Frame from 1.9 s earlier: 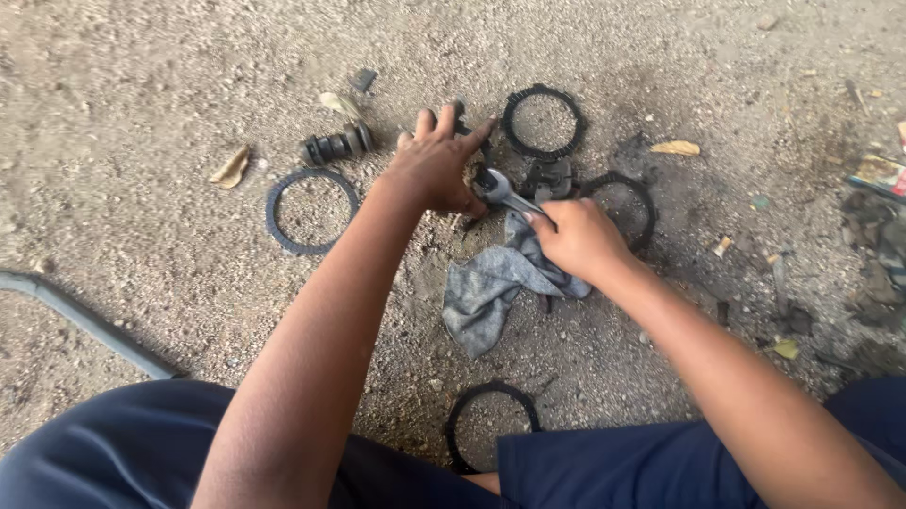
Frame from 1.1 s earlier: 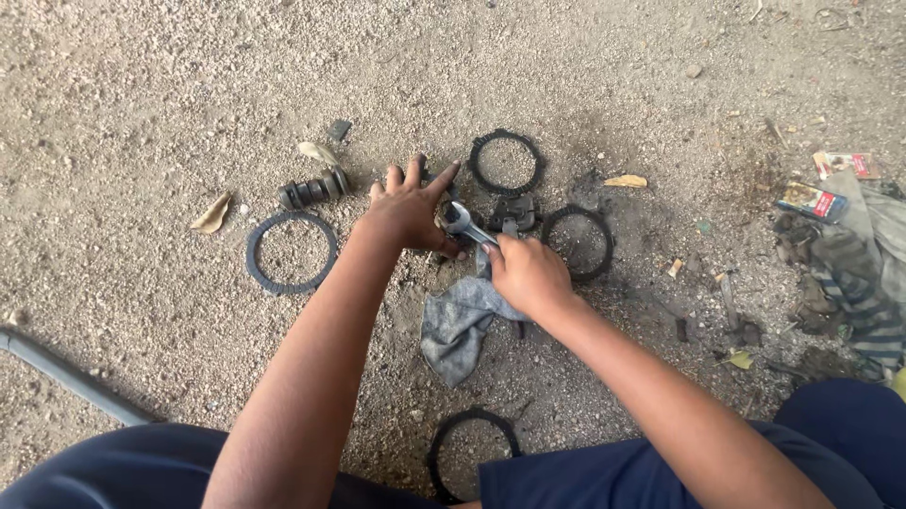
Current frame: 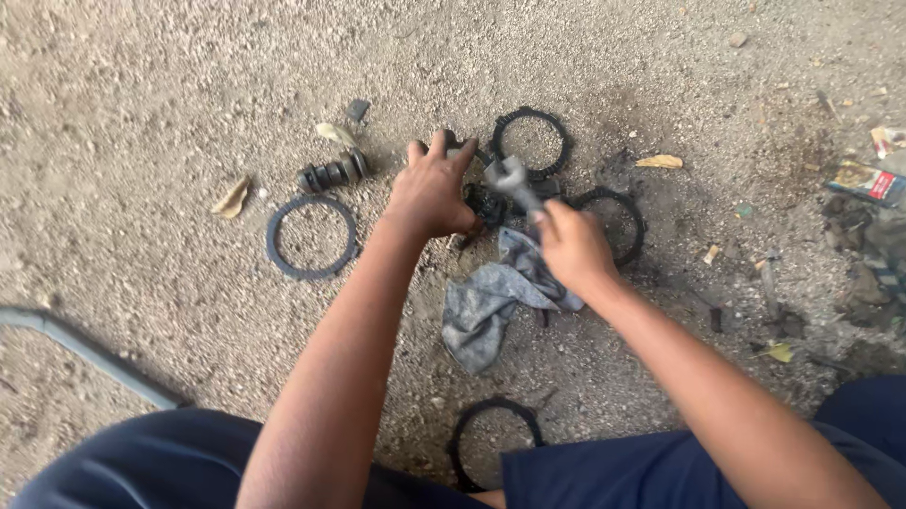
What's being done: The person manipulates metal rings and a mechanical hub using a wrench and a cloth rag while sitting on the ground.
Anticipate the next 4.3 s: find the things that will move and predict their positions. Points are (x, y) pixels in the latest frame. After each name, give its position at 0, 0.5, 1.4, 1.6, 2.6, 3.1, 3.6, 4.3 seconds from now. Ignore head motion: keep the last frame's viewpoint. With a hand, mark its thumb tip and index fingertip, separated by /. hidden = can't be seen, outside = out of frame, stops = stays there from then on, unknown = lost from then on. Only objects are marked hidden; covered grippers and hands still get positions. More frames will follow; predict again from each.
silver open-ended wrench: (537, 209) (527, 229) (522, 240) (573, 198) (582, 170) (541, 199) (537, 205) (559, 190)
left hand: (463, 218)/(474, 134) (471, 221)/(472, 139) (477, 231)/(472, 142) (479, 226)/(471, 137) (472, 232)/(468, 135) (469, 217)/(466, 127) (475, 225)/(474, 131) (478, 226)/(474, 141)
right hand: (536, 217)/(539, 227) (536, 233)/(539, 237) (531, 246)/(536, 253) (564, 207)/(568, 220) (579, 186)/(569, 200) (539, 218)/(535, 220) (536, 220)/(536, 216) (560, 216)/(554, 212)

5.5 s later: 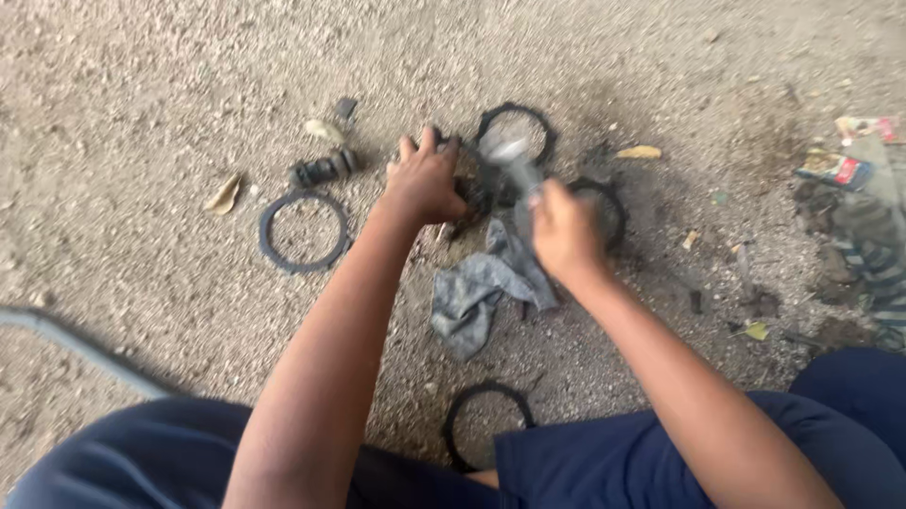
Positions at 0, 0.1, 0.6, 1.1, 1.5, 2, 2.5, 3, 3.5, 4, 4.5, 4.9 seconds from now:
silver open-ended wrench: (534, 191) (533, 215) (551, 172) (521, 220) (571, 163) (509, 222) (513, 218) (524, 196) (521, 206) (535, 177) (500, 208) (527, 190)
dark metal clutch plate ring: (450, 178) (449, 180) (449, 177) (448, 177) (445, 165) (434, 166) (442, 168) (440, 166) (446, 164) (445, 166) (434, 173) (443, 174)
left hand: (463, 214)/(453, 141) (458, 212)/(458, 138) (472, 228)/(457, 141) (463, 220)/(459, 140) (453, 211)/(448, 122) (452, 220)/(439, 122) (456, 208)/(444, 132) (448, 198)/(451, 137) (461, 203)/(452, 130) (458, 213)/(448, 131) (444, 194)/(448, 117) (453, 209)/(453, 132)
right hand: (533, 217)/(532, 220) (533, 211)/(537, 212) (537, 217)/(542, 228) (527, 221)/(531, 223) (564, 172)/(561, 184) (513, 231)/(519, 237) (522, 230)/(525, 227) (529, 207)/(532, 207) (519, 204)/(529, 211) (521, 201)/(537, 214) (511, 207)/(520, 215) (523, 200)/(527, 210)

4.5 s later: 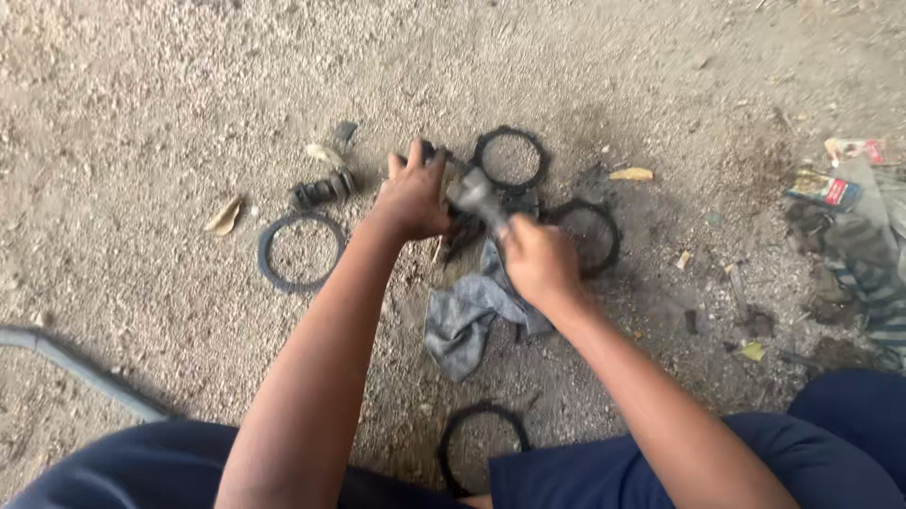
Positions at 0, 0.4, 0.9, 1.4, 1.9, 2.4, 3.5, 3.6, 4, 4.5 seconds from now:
silver open-ended wrench: (498, 223) (525, 207) (529, 212) (520, 229) (525, 193) (501, 229) (505, 208) (512, 194) (513, 221) (533, 188)
left hand: (444, 210)/(449, 135) (452, 224)/(453, 150) (462, 225)/(450, 148) (459, 222)/(440, 142) (456, 225)/(432, 140) (453, 220)/(436, 144) (452, 214)/(440, 137) (453, 217)/(437, 145) stops
right hand: (509, 223)/(518, 231) (521, 216)/(525, 226) (514, 233)/(519, 239) (522, 230)/(528, 241) (528, 205)/(526, 207) (511, 230)/(511, 234) (512, 205)/(515, 211) (511, 223)/(516, 228) (514, 216)/(514, 224) (534, 203)/(529, 210)

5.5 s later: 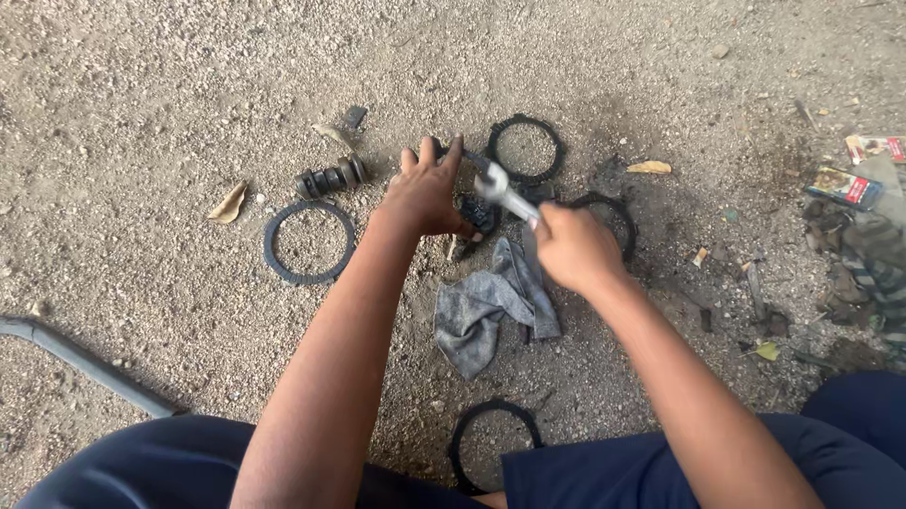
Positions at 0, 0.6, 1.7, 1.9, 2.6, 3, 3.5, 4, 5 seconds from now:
silver open-ended wrench: (529, 215) (569, 195) (561, 178) (538, 198) (513, 229) (548, 200) (557, 229) (535, 221) (554, 203)
left hand: (477, 246)/(458, 136) (473, 238)/(464, 138) (469, 229)/(467, 129) (472, 232)/(461, 138) (464, 231)/(453, 146) (462, 233)/(447, 149) (467, 236)/(469, 127) (464, 262)/(462, 146) (455, 256)/(481, 144)
right hand: (540, 226)/(542, 235) (564, 201)/(556, 215) (558, 180)/(557, 198) (540, 205)/(546, 213) (520, 232)/(525, 239) (527, 224)/(529, 228) (557, 242)/(555, 254) (536, 232)/(529, 235) (551, 212)/(546, 220)

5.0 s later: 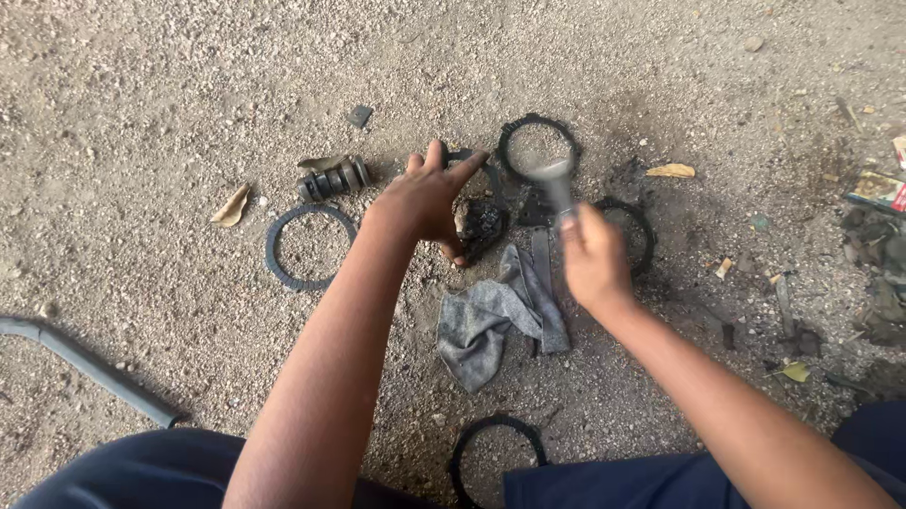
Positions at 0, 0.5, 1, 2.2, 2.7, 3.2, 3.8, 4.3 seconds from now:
silver open-ended wrench: (565, 211) (532, 239) (569, 197) (572, 182) (551, 177) (543, 191) (542, 195) (562, 174)
dark metal clutch plate ring: (459, 192) (458, 194) (459, 197) (444, 183) (441, 179) (437, 189) stops
left hand: (459, 265)/(488, 147) (460, 269)/(484, 150) (466, 273)/(479, 157) (452, 250)/(469, 143) stops
right hand: (562, 220)/(556, 228) (537, 236)/(545, 240) (547, 225)/(557, 240) (553, 211)/(554, 220) (533, 215)/(535, 228) (524, 213)/(536, 232) (523, 230)/(525, 239) (566, 179)/(554, 203)

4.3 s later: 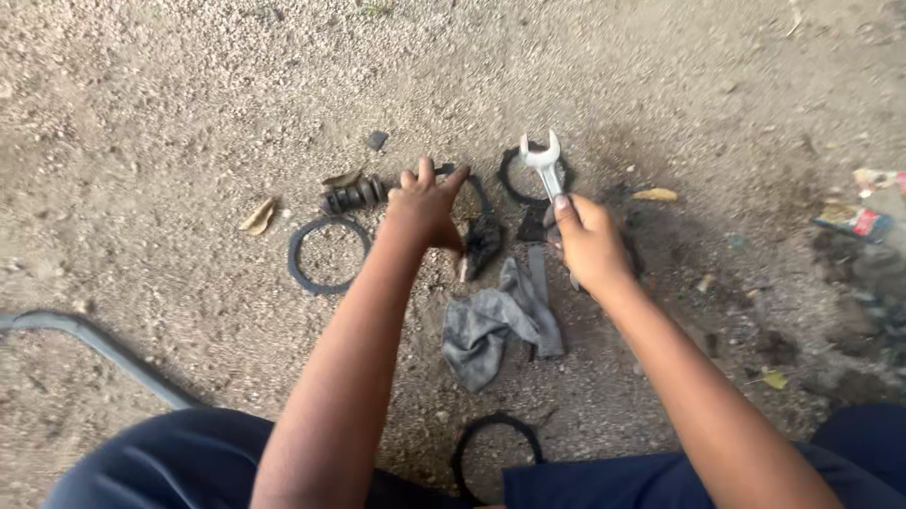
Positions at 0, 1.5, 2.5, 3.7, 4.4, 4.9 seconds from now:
silver open-ended wrench: (556, 195) (540, 246) (566, 210) (589, 193) (609, 226) (840, 67)
dark metal clutch plate ring: (443, 206) (460, 209) (442, 198) (451, 205) (481, 170) (584, 107)
left hand: (462, 262)/(468, 165) (459, 263)/(476, 167) (450, 253)/(455, 154) (453, 256)/(461, 160) (497, 243)/(488, 106) (610, 179)/(552, 28)
right hand: (559, 199)/(549, 220) (540, 244)/(546, 236) (559, 221)/(551, 232) (582, 196)/(577, 212) (617, 232)/(637, 218) (818, 104)/(826, 103)

